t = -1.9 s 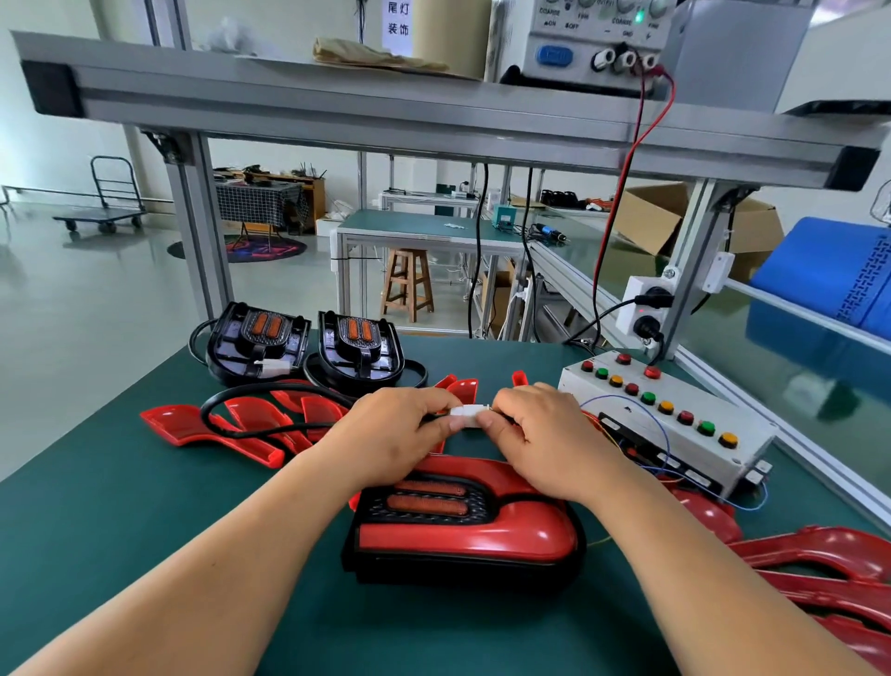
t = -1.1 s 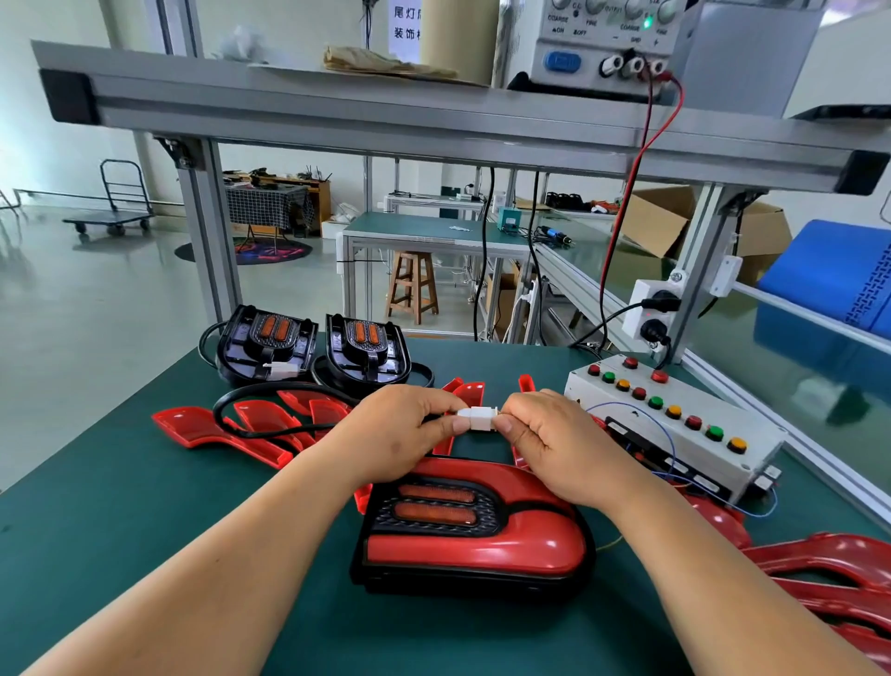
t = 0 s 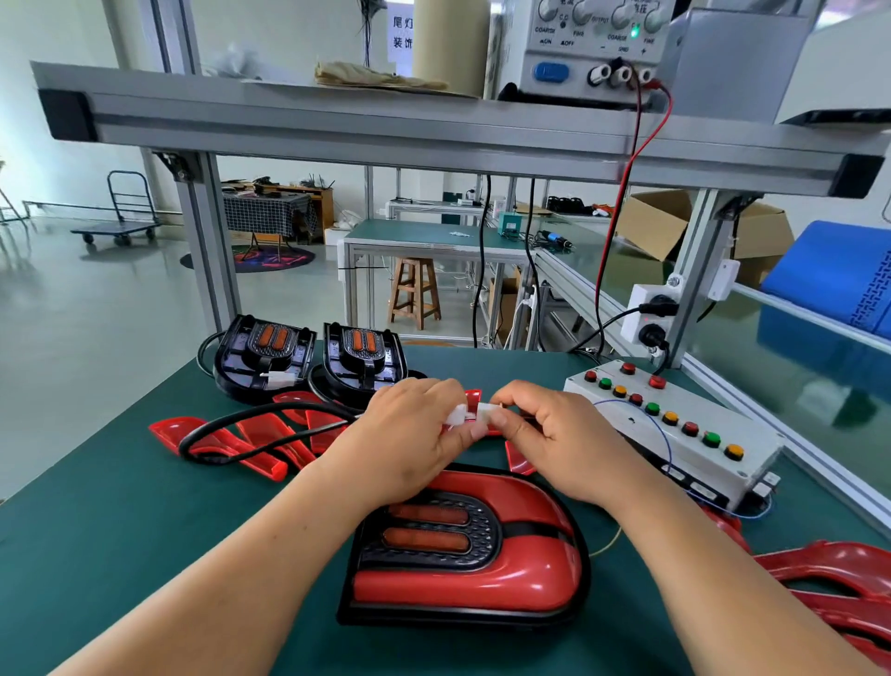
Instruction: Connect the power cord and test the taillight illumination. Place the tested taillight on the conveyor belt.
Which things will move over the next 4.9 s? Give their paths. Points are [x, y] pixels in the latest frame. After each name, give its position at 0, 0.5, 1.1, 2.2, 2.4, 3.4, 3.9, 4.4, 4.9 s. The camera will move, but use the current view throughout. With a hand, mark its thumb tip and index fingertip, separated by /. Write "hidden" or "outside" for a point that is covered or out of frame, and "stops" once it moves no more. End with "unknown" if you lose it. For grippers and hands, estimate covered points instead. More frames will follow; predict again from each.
red and black taillight: [466, 549] [466, 549] [472, 507] [493, 357] [474, 365] [699, 321] outside outside outside
white test connector with colored wires: [489, 413] [493, 423] [497, 435] stops
left hand: [486, 419]/[450, 417] [434, 362]/[441, 335] [382, 359]/[373, 380] [456, 285]/[432, 268] [449, 327]/[419, 281] [631, 319]/[647, 301] outside outside outside
right hand: [484, 408]/[483, 416] [466, 436]/[485, 453] [467, 446]/[473, 477] [525, 323]/[496, 362] [531, 318]/[483, 372] [739, 314]/[699, 321] outside outside outside

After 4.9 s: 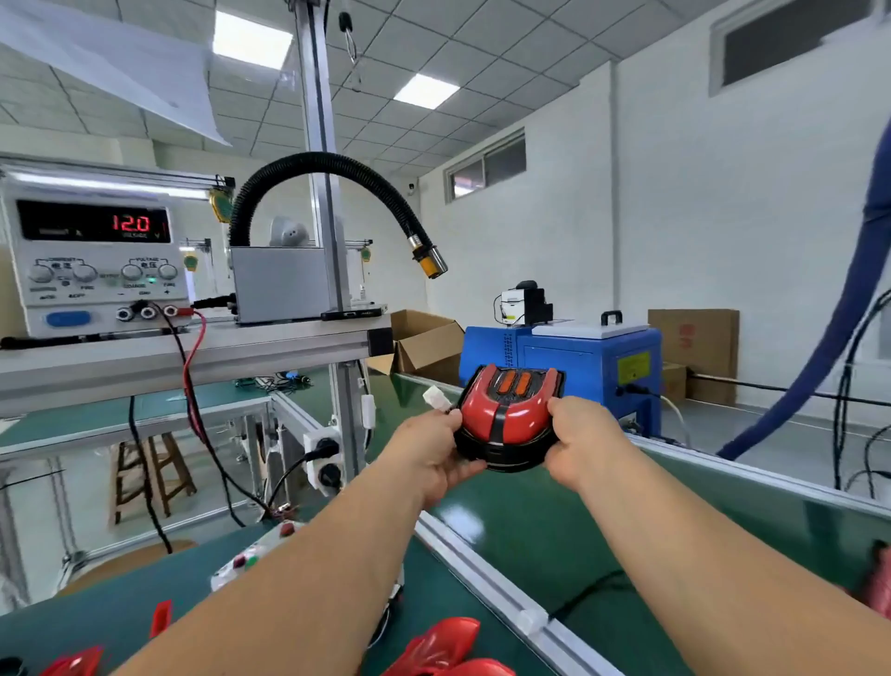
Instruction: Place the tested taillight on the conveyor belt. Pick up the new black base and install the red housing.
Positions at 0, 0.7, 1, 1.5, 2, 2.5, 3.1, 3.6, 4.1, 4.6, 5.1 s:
red and black taillight: [507, 415] outside hidden hidden hidden hidden outside hidden hidden hidden hidden
left hand: [465, 415]/[473, 412] outside outside unknown
right hand: [543, 416]/[530, 403] outside unknown

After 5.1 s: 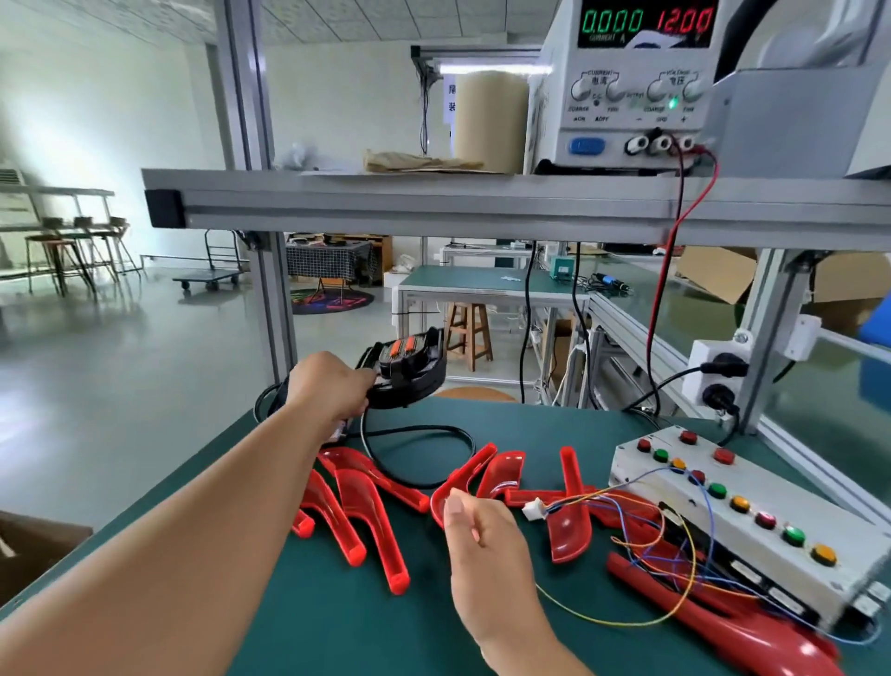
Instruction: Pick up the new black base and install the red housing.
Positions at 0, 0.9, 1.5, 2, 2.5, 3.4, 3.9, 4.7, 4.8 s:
black taillight base with cord: [406, 367] [416, 541] [435, 646] [415, 632] [438, 627] stops
curved red housing piece: [329, 510] [329, 510] [329, 510] [329, 510] [329, 510] [286, 489] [317, 475] [455, 532] [452, 541]
left hand: [363, 377]/[360, 407] [304, 425]/[390, 482] [391, 505]/[408, 535] [192, 472]/[191, 472] [164, 486]/[84, 491] [356, 508]/[344, 514] [345, 417]/[336, 425] [382, 484]/[396, 487] [395, 493]/[404, 506]
right hand: [450, 495]/[432, 503] [489, 472]/[434, 490] [479, 531]/[448, 568] [469, 553]/[453, 583] [473, 547]/[466, 585] [475, 554]/[501, 605] [488, 510]/[483, 549] [502, 510]/[487, 511] [501, 535]/[492, 522]

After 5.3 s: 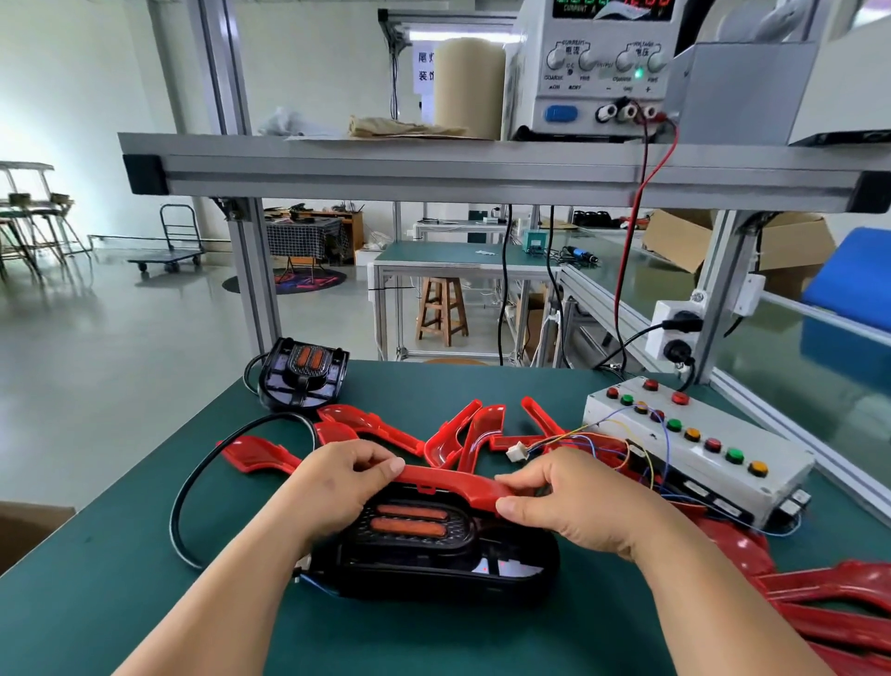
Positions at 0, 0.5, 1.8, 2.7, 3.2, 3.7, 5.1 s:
black taillight base with cord: [440, 544] [440, 544] [421, 513] [446, 495] [447, 489] [444, 490] [443, 503]
curved red housing piece: [448, 484] [463, 475] [442, 461] [467, 443] [465, 438] [463, 441] [454, 453]
left hand: [401, 458]/[402, 473] [416, 462]/[414, 471] [384, 462]/[394, 436] [388, 436]/[401, 415] [388, 434]/[398, 410] [389, 426]/[403, 411] [389, 424]/[417, 443]
right hand: [489, 505]/[473, 489] [508, 481]/[515, 510] [488, 480]/[466, 499] [505, 471]/[487, 445] [506, 458]/[490, 431] [499, 450]/[474, 453] [495, 456]/[472, 459]

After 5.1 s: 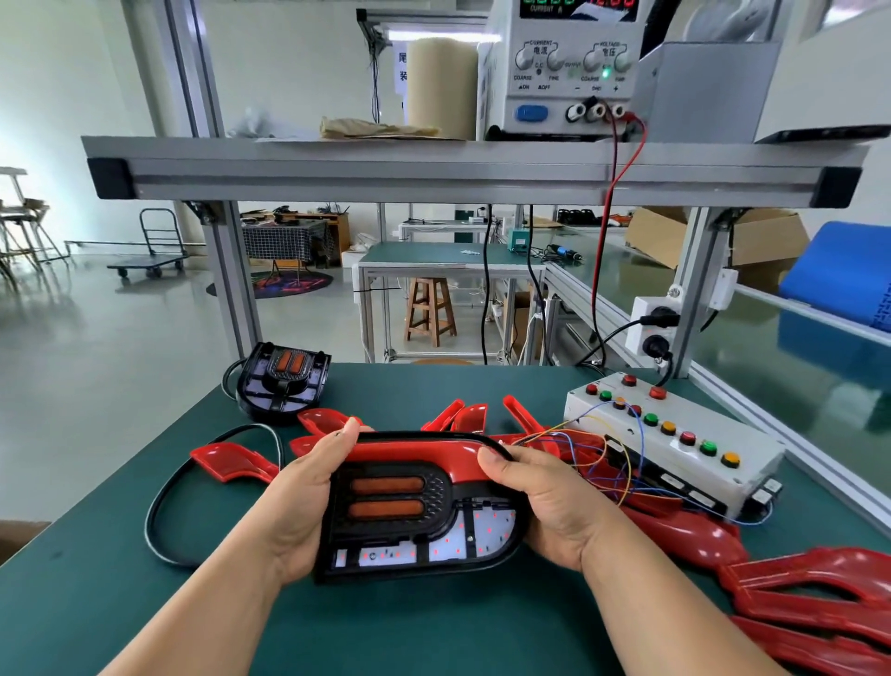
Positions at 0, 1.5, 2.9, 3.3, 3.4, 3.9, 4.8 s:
black taillight base with cord: [422, 505] [416, 500] [415, 497] [415, 497] [415, 497] [414, 494] [418, 439]
curved red housing piece: [432, 454] [436, 460] [430, 456] [430, 456] [430, 456] [428, 452] [434, 398]
curved red housing piece: [528, 421] [527, 437] [433, 509] [437, 508] [438, 511] [435, 508] [432, 475]
left hand: [366, 428]/[396, 445] [362, 423]/[372, 437] [370, 496]/[373, 501] [371, 505]/[386, 497] [373, 509]/[381, 517] [374, 509]/[370, 495] [372, 482]/[370, 385]
right hand: [472, 456]/[451, 460] [527, 449]/[530, 446] [494, 446]/[510, 477] [470, 474]/[493, 509] [473, 481]/[492, 505] [472, 477]/[494, 500] [485, 446]/[469, 436]

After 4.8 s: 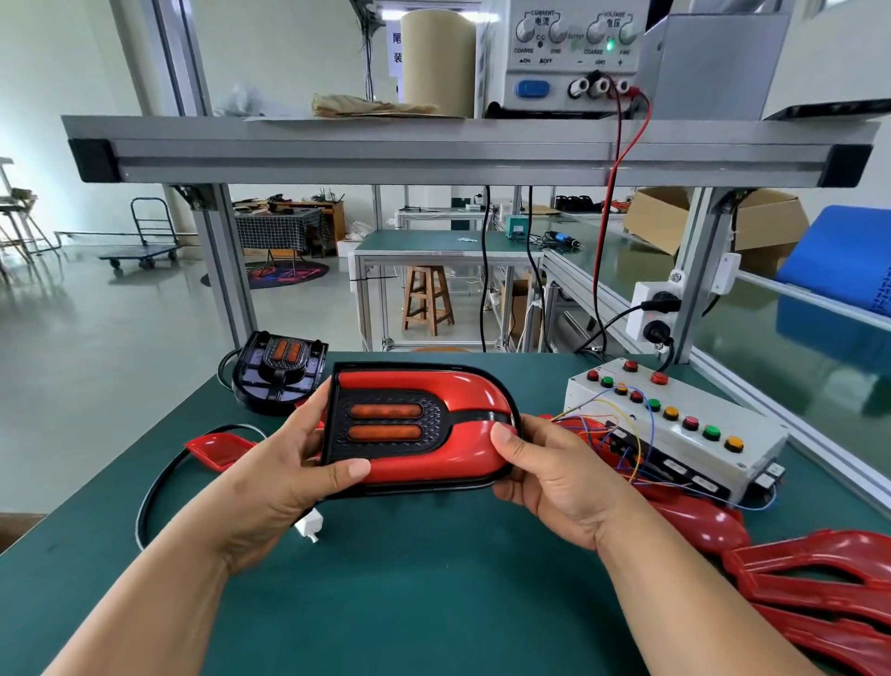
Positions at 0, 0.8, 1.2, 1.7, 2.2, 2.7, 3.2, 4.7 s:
black taillight base with cord: [419, 426] [428, 420] [438, 420] [417, 456] [423, 462] [443, 494] [443, 494] [436, 495]
curved red housing piece: [434, 385] [445, 379] [455, 379] [434, 409] [433, 414] [457, 449] [458, 449] [457, 456]
curved red housing piece: [434, 463] [439, 461] [448, 460] [438, 493] [442, 499] [463, 525] [460, 521] [452, 515]
left hand: [373, 471]/[368, 372] [365, 468]/[377, 393] [385, 487]/[393, 400] [340, 391]/[384, 417] [344, 392]/[364, 438] [354, 413]/[354, 481] [303, 534]/[324, 524] [394, 404]/[395, 393]
right hand: [487, 433]/[471, 423] [488, 440]/[478, 421] [500, 439]/[486, 427] [487, 451]/[466, 445] [480, 400]/[471, 433] [505, 416]/[500, 472] [505, 421]/[507, 473] [523, 459]/[526, 473]

